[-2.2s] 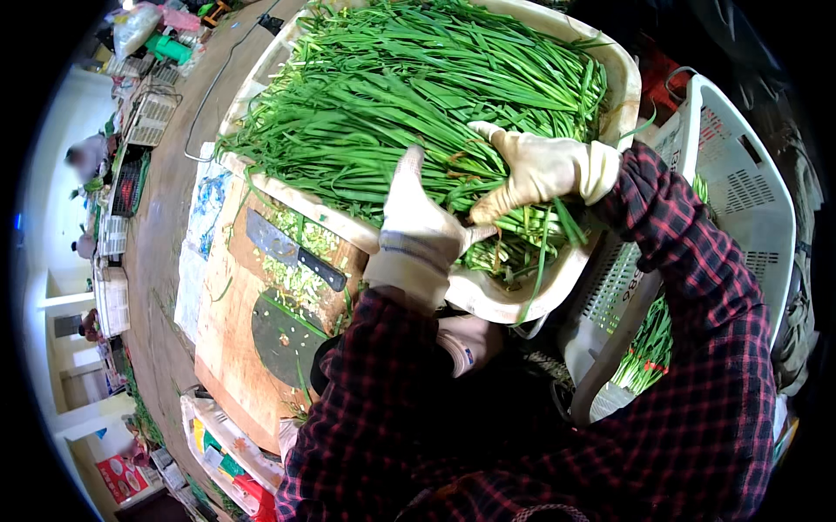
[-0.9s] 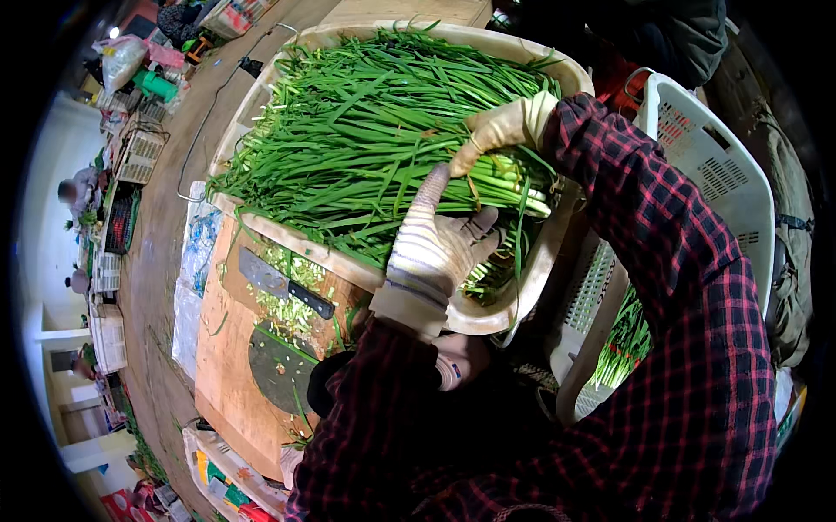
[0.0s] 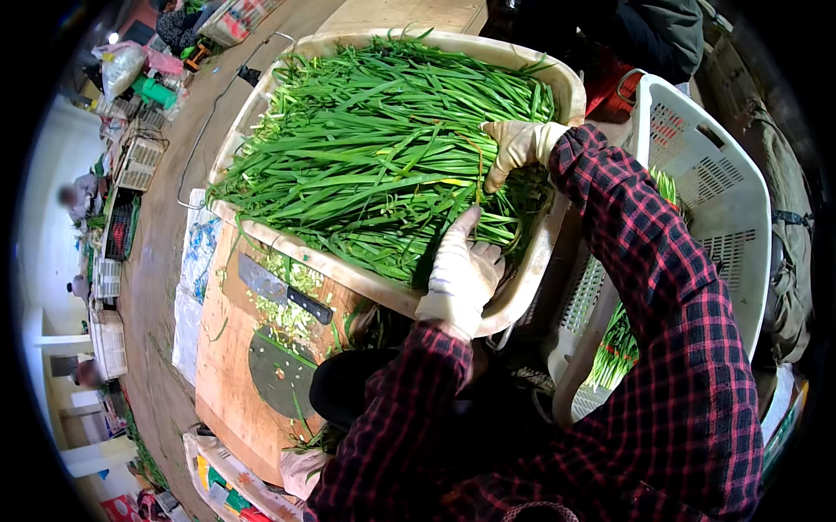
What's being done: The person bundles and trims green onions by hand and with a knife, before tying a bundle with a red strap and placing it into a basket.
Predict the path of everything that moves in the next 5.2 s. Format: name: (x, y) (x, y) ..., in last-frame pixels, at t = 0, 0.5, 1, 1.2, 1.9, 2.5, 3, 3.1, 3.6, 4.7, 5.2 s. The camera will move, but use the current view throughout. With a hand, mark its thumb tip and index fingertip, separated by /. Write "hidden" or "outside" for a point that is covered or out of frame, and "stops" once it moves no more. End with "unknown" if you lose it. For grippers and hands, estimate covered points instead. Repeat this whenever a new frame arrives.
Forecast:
bunch of green onions: (385, 183) (389, 184) (385, 187) (383, 191) (347, 206) (326, 252) (189, 361) (216, 379) (288, 430) (156, 456) (181, 397)
left hand: (472, 216)/(490, 226) (489, 241)/(480, 231) (502, 268)/(504, 263) (499, 229)/(501, 229) (414, 229)/(472, 202) (371, 297)/(413, 267) (311, 463)/(306, 405) (311, 449)/(315, 414) (331, 474)/(350, 456) (195, 485)/(164, 441) (218, 414)/(183, 389)
right hand: (493, 192)/(480, 128) (493, 187)/(483, 128) (490, 185)/(481, 127) (490, 186)/(479, 128) (474, 255)/(451, 172) (409, 283)/(418, 256) (288, 462)/(266, 384) (295, 456)/(282, 404) (314, 453)/(322, 447) (167, 478)/(152, 452) (189, 417)/(187, 406)

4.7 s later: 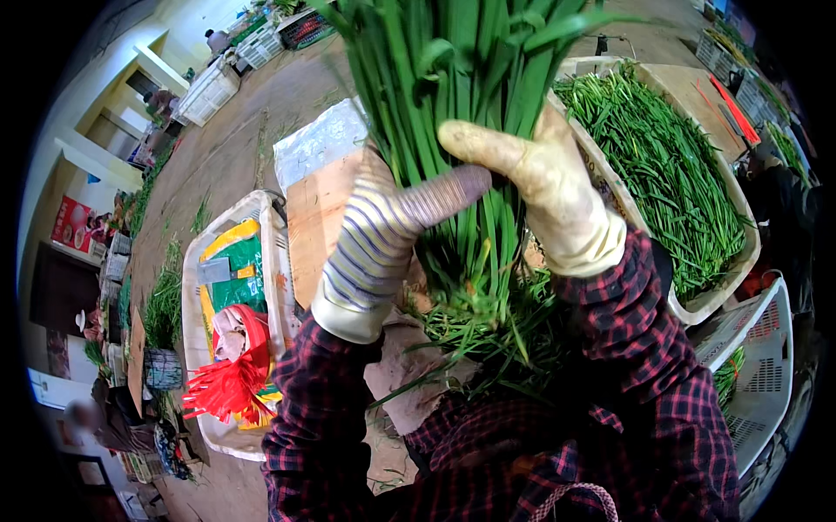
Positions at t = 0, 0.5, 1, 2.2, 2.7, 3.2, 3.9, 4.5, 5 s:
bunch of green onions: (460, 117) (451, 135) (454, 120) (408, 157) (405, 162) (382, 172) (351, 160) (340, 149) (308, 147)
left hand: (486, 197)/(452, 128) (467, 188)/(443, 136) (473, 179)/(466, 142) (404, 99)/(415, 95) (369, 87)/(382, 91) (346, 104)/(358, 104) (256, 46)/(268, 55) (218, 44)/(232, 48) (183, 67)/(199, 70)
right hand: (443, 145)/(434, 111) (453, 155)/(439, 149) (449, 133)/(432, 101) (492, 399)/(485, 373) (490, 284)/(509, 235) (470, 286)/(470, 276) (517, 285)/(522, 300) (485, 234)/(459, 222) (535, 326)/(524, 306)

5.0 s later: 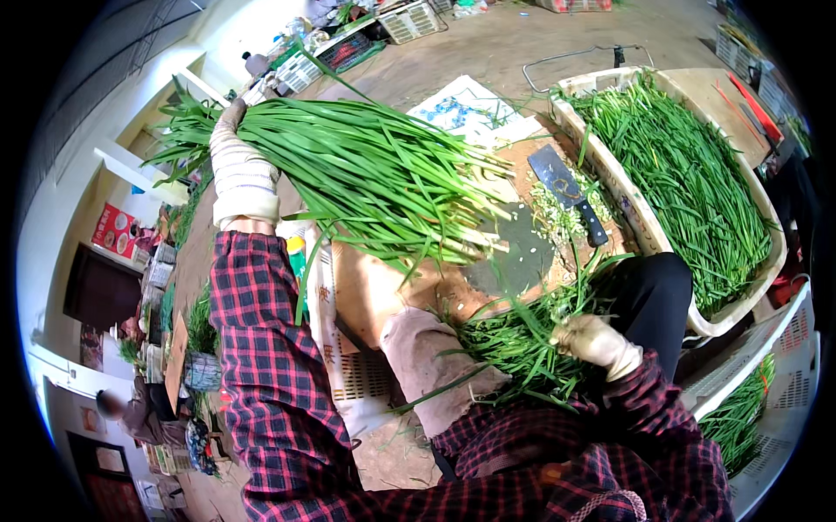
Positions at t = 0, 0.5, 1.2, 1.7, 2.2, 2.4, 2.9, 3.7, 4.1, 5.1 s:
bunch of green onions: (353, 170) (348, 184) (359, 181) (353, 174) (340, 200) (340, 202) (364, 213) (339, 244) (349, 247) (329, 274)
left hand: (236, 97)/(251, 101) (238, 102)/(259, 104) (233, 118)/(250, 116) (238, 105)/(256, 101) (217, 145)/(229, 140) (220, 140)/(232, 135) (235, 142)/(254, 140) (217, 183)/(233, 185) (224, 181)/(243, 176) (181, 214)/(194, 206)
right hand: (559, 335)/(551, 316) (529, 296)/(523, 308) (490, 317)/(500, 315) (463, 227)/(463, 252) (545, 322)/(550, 311) (508, 258)/(499, 239) (492, 246)/(460, 242) (511, 300)/(518, 233) (496, 353)/(511, 348) (542, 285)/(532, 287)

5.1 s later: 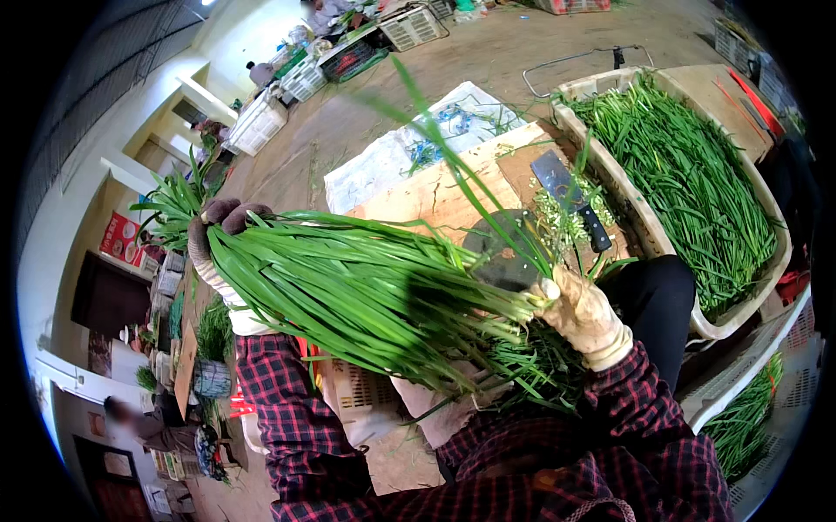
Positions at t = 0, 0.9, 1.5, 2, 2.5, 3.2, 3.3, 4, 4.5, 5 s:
bunch of green onions: (340, 281) (309, 311) (352, 274) (313, 266) (315, 274) (314, 270) (312, 270) (297, 288) (292, 302) hidden
left hand: (194, 222)/(207, 214) (145, 291)/(154, 279) (197, 216)/(208, 208) (175, 239)/(184, 233) (160, 236)/(172, 231) (180, 216)/(195, 211) (175, 210)/(192, 206) (166, 239)/(180, 232) (165, 259)/(177, 254) unknown
right hand: (550, 292)/(540, 294) (528, 245)/(512, 247) (487, 290)/(472, 278) (560, 326)/(538, 328) (484, 276)/(470, 286) (399, 290)/(412, 287) (395, 276)/(408, 282) (440, 304)/(446, 304) (425, 338)/(416, 332) (446, 306)/(446, 272)

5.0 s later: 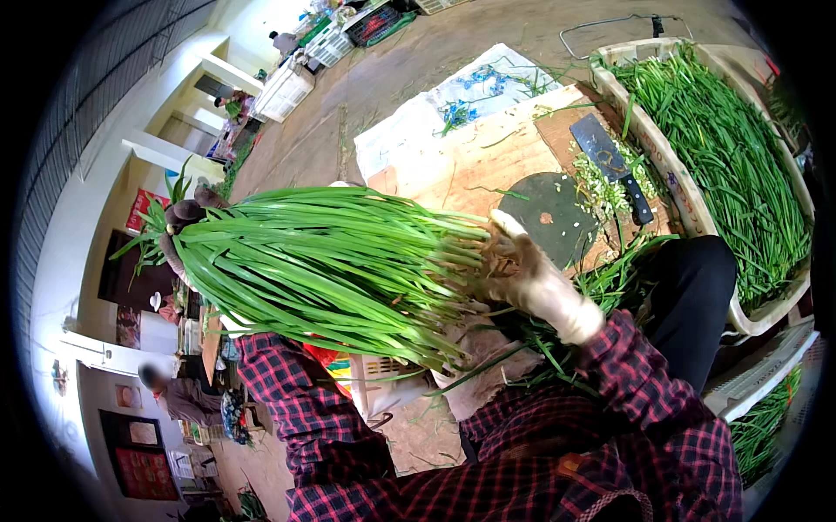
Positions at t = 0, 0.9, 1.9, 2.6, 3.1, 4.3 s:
bunch of green onions: hidden hidden (320, 253) (347, 146) (359, 150) (378, 125)
right hand: (475, 275)/(476, 238) (455, 304)/(452, 282) (469, 312)/(458, 278) (526, 218)/(491, 213) (591, 285)/(596, 252) (502, 256)/(503, 219)

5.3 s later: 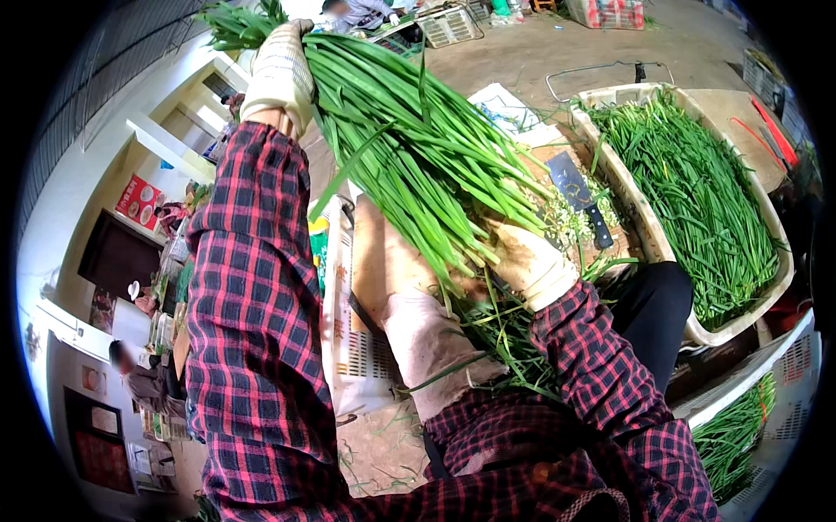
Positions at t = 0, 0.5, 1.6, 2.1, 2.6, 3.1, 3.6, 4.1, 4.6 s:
bunch of green onions: (392, 130) (381, 137) (340, 138) (351, 157) (332, 194) (325, 218) (317, 227) (337, 239) (324, 258)
left hand: (310, 24)/(307, 32) (291, 25)/(299, 33) (231, 66)/(235, 67) (218, 77)/(235, 71) (190, 135)/(210, 122) (190, 151)/(212, 151) (186, 159)/(204, 162) (203, 155)/(220, 149) (182, 172)/(195, 163)
right hand: (480, 243)/(474, 216) (481, 235)/(476, 200) (511, 343)/(519, 348) (484, 282)/(469, 271) (485, 292)/(476, 278) (506, 325)/(509, 336) (458, 242)/(458, 216) (454, 170)/(453, 176) (481, 306)/(472, 298)

